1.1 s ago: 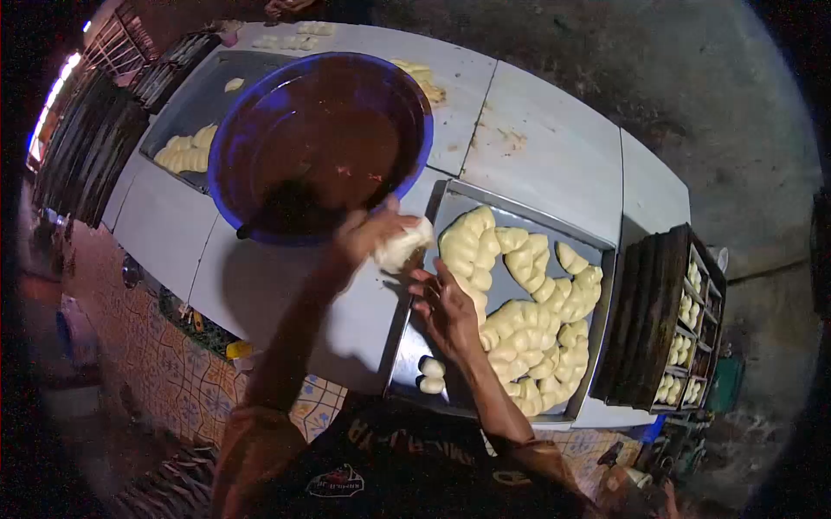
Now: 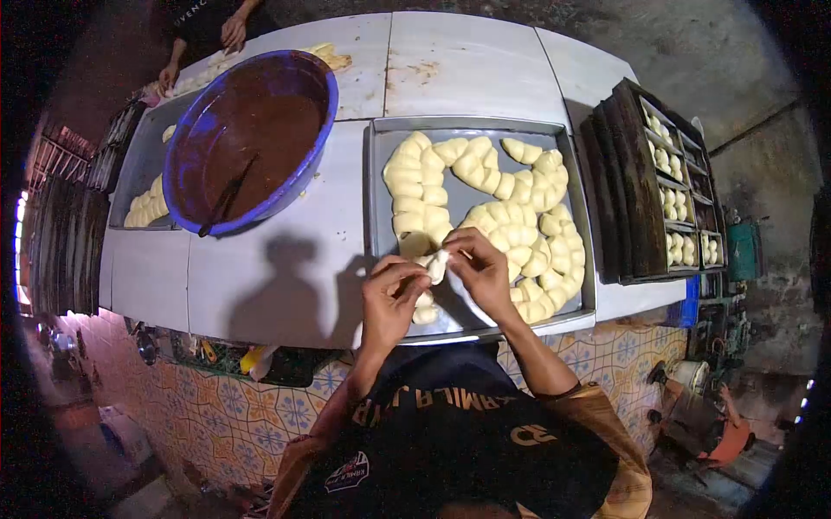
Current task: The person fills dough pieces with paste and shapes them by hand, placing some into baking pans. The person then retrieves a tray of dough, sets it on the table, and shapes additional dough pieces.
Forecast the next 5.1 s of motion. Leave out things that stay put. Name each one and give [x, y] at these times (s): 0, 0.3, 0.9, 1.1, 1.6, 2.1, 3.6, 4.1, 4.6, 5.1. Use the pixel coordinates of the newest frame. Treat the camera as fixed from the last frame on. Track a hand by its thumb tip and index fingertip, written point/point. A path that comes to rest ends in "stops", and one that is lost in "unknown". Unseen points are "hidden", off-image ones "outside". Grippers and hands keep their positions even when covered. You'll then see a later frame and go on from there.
pale dough piece: [435, 266] [448, 299] stops
pale dough piece: hidden [460, 249] [460, 249] [460, 239] [452, 248] [410, 281] [390, 216] [407, 262] [423, 247] [429, 263]
left hand: [426, 276]/[424, 268] [443, 291]/[433, 279] [358, 288]/[354, 283] [362, 282]/[359, 277] [405, 276]/[410, 265] [382, 288]/[385, 259] [368, 200]/[378, 192] [399, 259]/[402, 242] [417, 263]/[416, 258] [426, 272]/[418, 262]
right hand: [445, 258]/[444, 249] [451, 295]/[449, 275] [455, 307]/[451, 261] [462, 260]/[453, 237] [461, 262]/[447, 240] [416, 285]/[413, 260] [409, 210]/[397, 217] [418, 280]/[411, 255] [432, 238]/[433, 231] [426, 264]/[423, 252]

